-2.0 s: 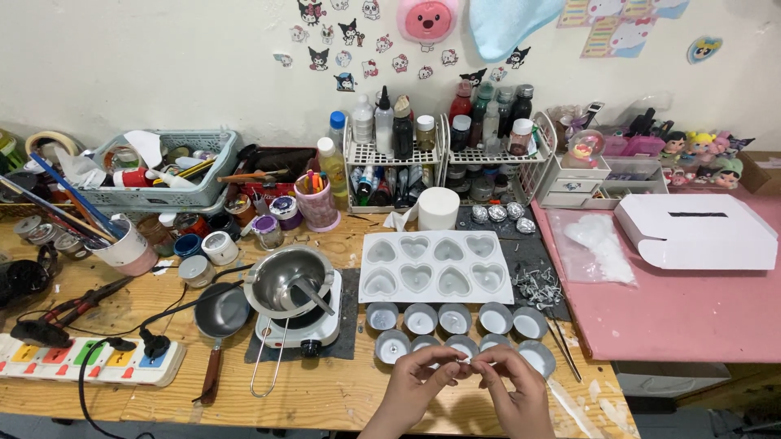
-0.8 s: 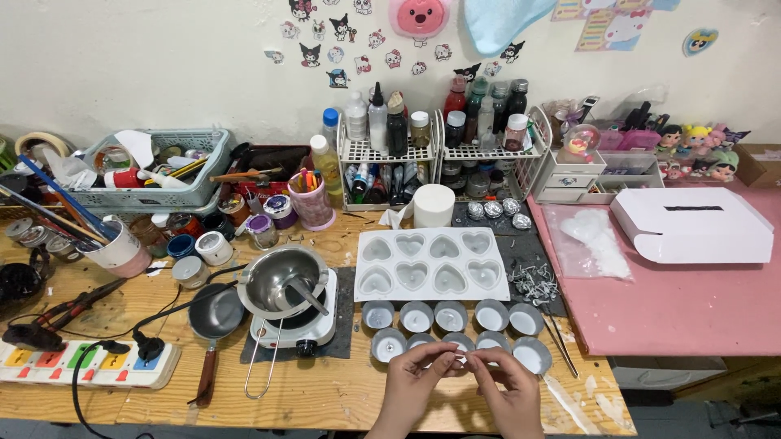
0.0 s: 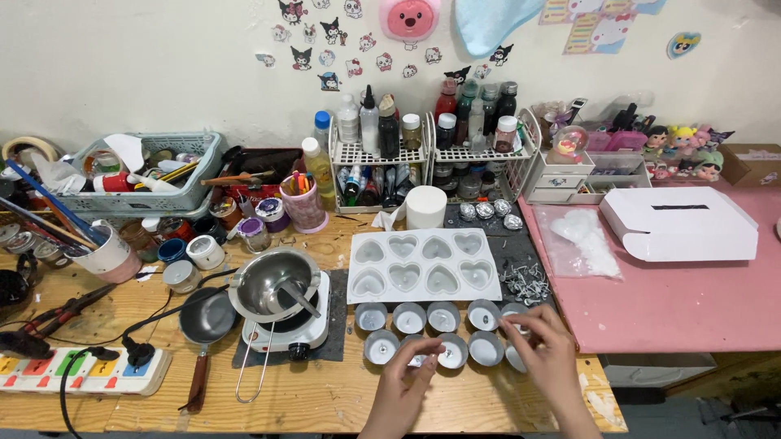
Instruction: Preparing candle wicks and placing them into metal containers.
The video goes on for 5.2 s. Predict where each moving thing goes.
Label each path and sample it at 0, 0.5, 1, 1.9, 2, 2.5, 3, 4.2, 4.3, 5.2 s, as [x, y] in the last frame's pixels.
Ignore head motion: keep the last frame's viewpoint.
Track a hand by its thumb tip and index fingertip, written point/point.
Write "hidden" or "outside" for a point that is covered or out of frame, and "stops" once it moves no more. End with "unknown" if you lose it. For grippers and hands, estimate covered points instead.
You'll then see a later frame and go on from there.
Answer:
left hand: [434, 358]/[441, 340] [361, 356]/[367, 350] [343, 352]/[353, 350] [341, 348]/[348, 346] [341, 348]/[347, 346] [361, 340]/[369, 336] [516, 296]/[515, 288] [517, 290]/[515, 289] stops
right hand: [506, 328]/[505, 319] [485, 316]/[491, 311] [484, 316]/[486, 308] [555, 292]/[557, 287] [551, 297]/[552, 289] [539, 304]/[539, 297] [543, 299]/[546, 294] stops

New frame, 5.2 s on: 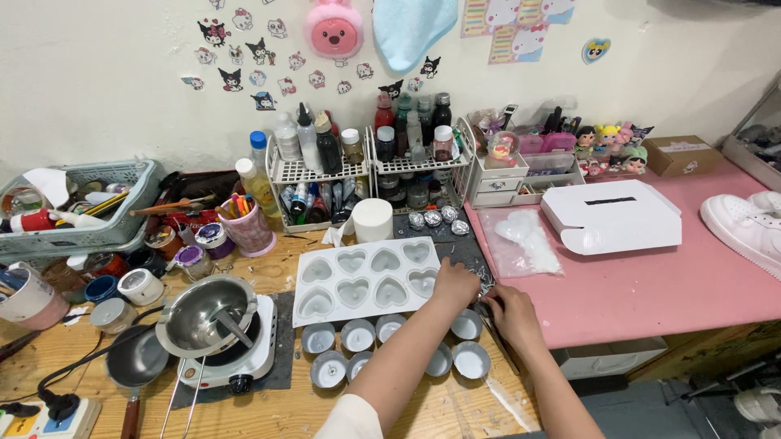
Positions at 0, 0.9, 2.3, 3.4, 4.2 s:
short candle wick with metal tab: [481, 296] [477, 296] [435, 374] [434, 419] [448, 350]
left hand: [468, 295]/[466, 294] [468, 293]/[465, 292] [424, 384]/[433, 380] [418, 426]/[425, 423] [411, 409]/[411, 422]
right hand: [487, 299]/[488, 296] [478, 304]/[481, 299] [441, 397]/[442, 372] [443, 422]/[442, 415] [455, 359]/[457, 348]

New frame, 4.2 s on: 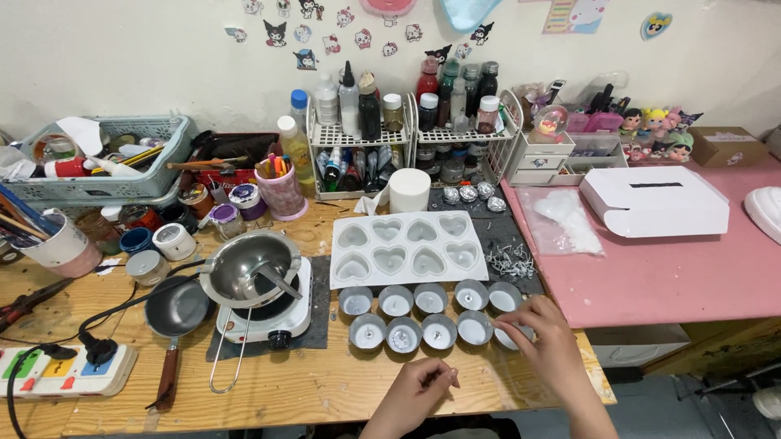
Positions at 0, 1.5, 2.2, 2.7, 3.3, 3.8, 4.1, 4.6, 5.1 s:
short candle wick with metal tab: [489, 322] [471, 331] stops
left hand: [455, 374]/[453, 387] [458, 379]/[451, 395] [464, 343]/[458, 352] [499, 264]/[497, 254] [489, 270]/[485, 263] [484, 271]/[483, 264] [486, 247]/[491, 246] [484, 252]/[494, 254] [488, 258]/[494, 243]
right hand: [502, 328]/[505, 318] [483, 318]/[486, 312] [501, 267]/[503, 258] [507, 259]/[509, 254] [512, 257]/[514, 254] [511, 257]/[512, 253] [516, 255]/[515, 249] [518, 265]/[516, 253] [515, 263]/[512, 250]

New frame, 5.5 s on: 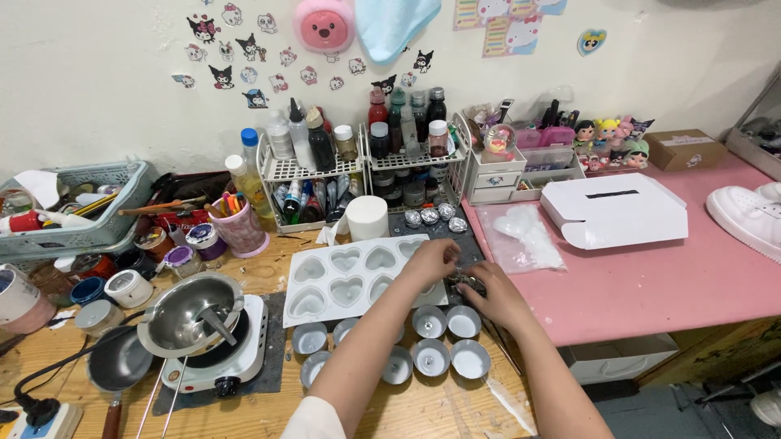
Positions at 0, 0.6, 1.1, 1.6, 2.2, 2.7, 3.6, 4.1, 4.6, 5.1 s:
short candle wick with metal tab: [456, 279] [452, 299] [430, 357] [423, 391] [460, 328] stops
left hand: [451, 265]/[456, 253] [445, 307]/[446, 295] [420, 364]/[420, 348] [415, 399]/[413, 384] [411, 420]/[417, 419] stops
right hand: [461, 289]/[465, 273] [462, 305]/[460, 299] [442, 372]/[442, 357] [436, 399]/[435, 390] [468, 329]/[465, 321] [467, 331]/[464, 322] [470, 329]/[465, 318] [468, 331]/[466, 322] [465, 326]/[467, 322] [466, 321]/[465, 311]

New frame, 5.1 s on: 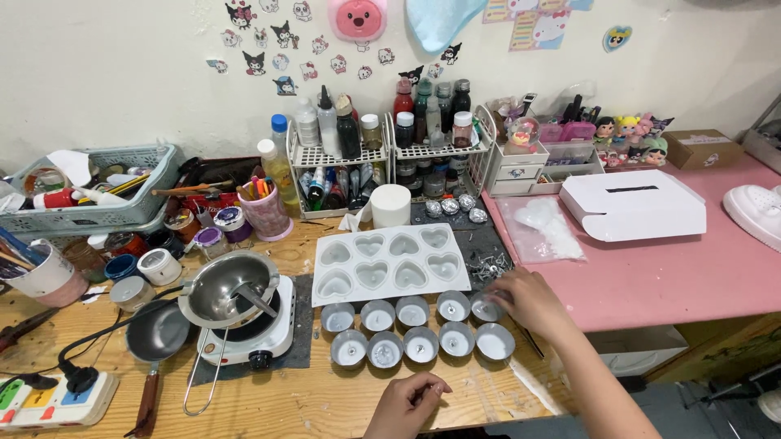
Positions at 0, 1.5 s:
left hand: [440, 389]/[444, 393] [476, 271]/[474, 268]
right hand: [492, 300]/[491, 292] [487, 278]/[490, 273]

